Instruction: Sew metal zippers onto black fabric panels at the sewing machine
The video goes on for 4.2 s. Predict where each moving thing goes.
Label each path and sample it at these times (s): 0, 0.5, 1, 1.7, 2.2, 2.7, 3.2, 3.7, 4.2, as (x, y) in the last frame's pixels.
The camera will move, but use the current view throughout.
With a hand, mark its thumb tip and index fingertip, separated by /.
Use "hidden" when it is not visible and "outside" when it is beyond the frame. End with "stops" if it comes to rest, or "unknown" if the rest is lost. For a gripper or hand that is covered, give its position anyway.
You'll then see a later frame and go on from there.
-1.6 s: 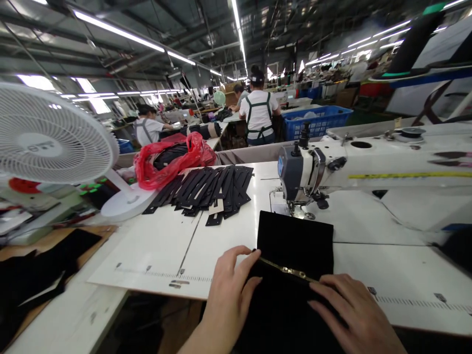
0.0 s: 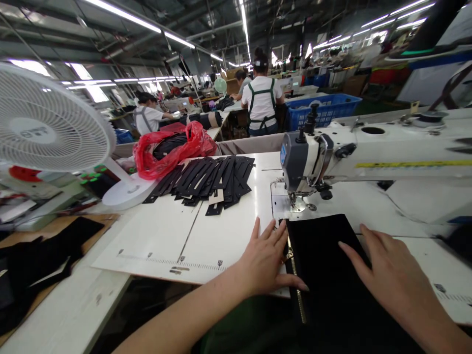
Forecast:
black fabric panel with gold zipper: (328, 275) (327, 267) (339, 265) (340, 258) (337, 244) (328, 235) (340, 252) (343, 253) (344, 255)
black slotted zipper facing strip: hidden hidden hidden hidden hidden (243, 178) (280, 259) (286, 255) (303, 260)
left hand: (311, 297)/(293, 229) (308, 285)/(300, 220) (290, 220)/(288, 224) (312, 268)/(304, 222) (309, 286)/(306, 273) (248, 204)/(254, 202) (260, 307)/(286, 254) (268, 233)/(279, 226) (293, 233)/(297, 233)
right hand: (343, 247)/(354, 229) (331, 263)/(328, 245) (316, 300)/(301, 289) (337, 274)/(318, 255) (310, 246)/(299, 222) (311, 245)/(301, 220) (310, 242)/(300, 221) (309, 242)/(298, 218) (314, 251)/(300, 224)

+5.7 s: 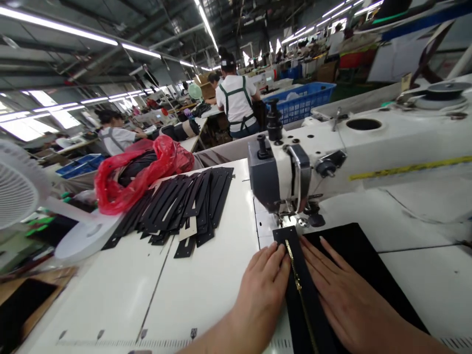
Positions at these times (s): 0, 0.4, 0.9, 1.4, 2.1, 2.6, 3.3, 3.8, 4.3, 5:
black fabric panel with gold zipper: (354, 280) (348, 270) (343, 254) (345, 253) (349, 260) (347, 247) (335, 233) (333, 234) (337, 241) (340, 237)
black slotted zipper facing strip: (299, 290) (299, 277) (301, 267) (302, 269) (303, 274) (299, 261) (295, 243) (292, 238) (296, 239) (291, 237)
left hand: (287, 272)/(294, 257) (286, 261)/(292, 247) (285, 247)/(293, 233) (287, 247)/(292, 232) (288, 236)/(290, 231) (288, 251)/(292, 246) (281, 242)/(289, 233) (281, 248)/(288, 237) (287, 247)/(293, 236) (288, 263)/(293, 255)
right hand: (319, 288)/(290, 257) (315, 277)/(289, 248) (312, 261)/(288, 234) (313, 259)/(288, 232) (306, 249)/(285, 226) (315, 261)/(292, 236) (302, 236)/(292, 227) (300, 229)/(293, 233) (297, 214)/(299, 221) (319, 267)/(292, 248)

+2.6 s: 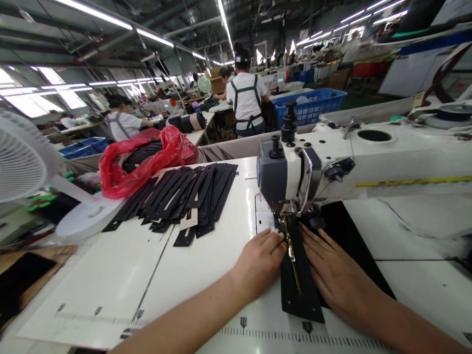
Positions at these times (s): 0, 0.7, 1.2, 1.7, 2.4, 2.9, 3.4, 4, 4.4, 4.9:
black fabric panel with gold zipper: (343, 251) (333, 238) (331, 237) (333, 245) (337, 241) (336, 229) (335, 226) (335, 223) (336, 219) (335, 215)
black slotted zipper facing strip: (295, 261) (293, 243) (290, 238) (293, 239) (290, 237) (289, 227) (290, 224) stops
left hand: (285, 250)/(290, 246) (280, 241)/(287, 233) (278, 246)/(286, 237) (285, 246)/(291, 236) (285, 260)/(290, 254) (284, 244)/(287, 239) (281, 246)/(288, 237) (282, 239)/(287, 235) (280, 241)/(287, 233) (280, 233)/(284, 231)
right hand: (311, 262)/(291, 236) (300, 237)/(291, 227) (299, 231)/(291, 233) (296, 216)/(298, 223) (314, 268)/(290, 247) (309, 248)/(291, 240) (301, 255)/(291, 245) (300, 248)/(290, 240) (302, 242)/(288, 236) (300, 233)/(292, 232)

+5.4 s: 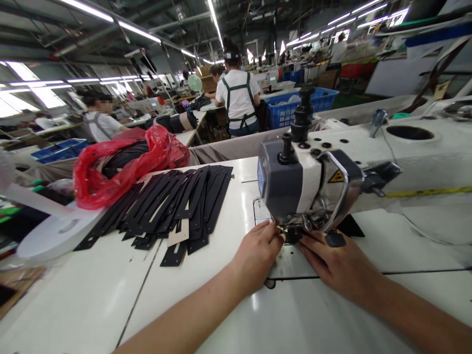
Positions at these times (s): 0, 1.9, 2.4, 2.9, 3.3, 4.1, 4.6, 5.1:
black fabric panel with gold zipper: (345, 224) (361, 290) (375, 298) (357, 295) (352, 288) (349, 279) (345, 275) (346, 275)
black slotted zipper facing strip: (291, 232) (354, 250) (345, 240) (330, 237) (339, 231) (338, 227) stops
left hand: (282, 243)/(288, 242) (298, 350)/(309, 323) (359, 329)/(370, 302) (281, 251)/(285, 242) (283, 247)/(286, 242) (283, 241)/(285, 238) (281, 237)/(283, 238) (279, 233)/(279, 236)

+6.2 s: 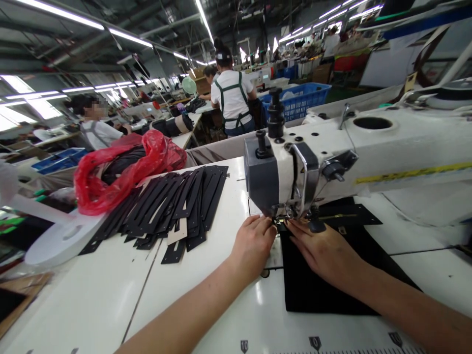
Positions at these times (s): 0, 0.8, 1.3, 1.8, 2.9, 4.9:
black fabric panel with gold zipper: (339, 265) (336, 260) (305, 267) (322, 281) (332, 272) (313, 231)
black slotted zipper facing strip: (328, 217) (327, 216) (296, 259) (303, 251) (293, 275) (285, 239)
left hand: (275, 231)/(276, 232) (276, 228)/(278, 231) (279, 265)/(281, 249) (295, 261)/(306, 256) (283, 264)/(293, 263) (278, 235)/(273, 235)

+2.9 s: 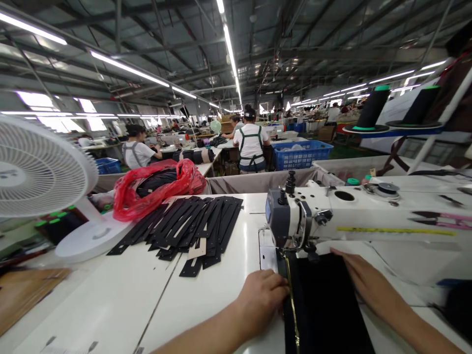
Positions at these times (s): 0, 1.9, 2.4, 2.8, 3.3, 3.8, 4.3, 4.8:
black fabric panel with gold zipper: (324, 305) (311, 271) (310, 272) (311, 273) (319, 304) (323, 311) (328, 247) (329, 322)
black slotted zipper facing strip: (293, 305) (287, 275) (289, 277) (288, 271) (286, 302) (291, 299) (299, 258) (286, 315)
left hand: (284, 293)/(293, 293) (281, 269)/(277, 269) (281, 280)/(277, 278) (285, 275)/(276, 276) (282, 274)/(282, 279) (279, 267)/(277, 272) (278, 258)/(277, 261) (279, 284)/(280, 285)

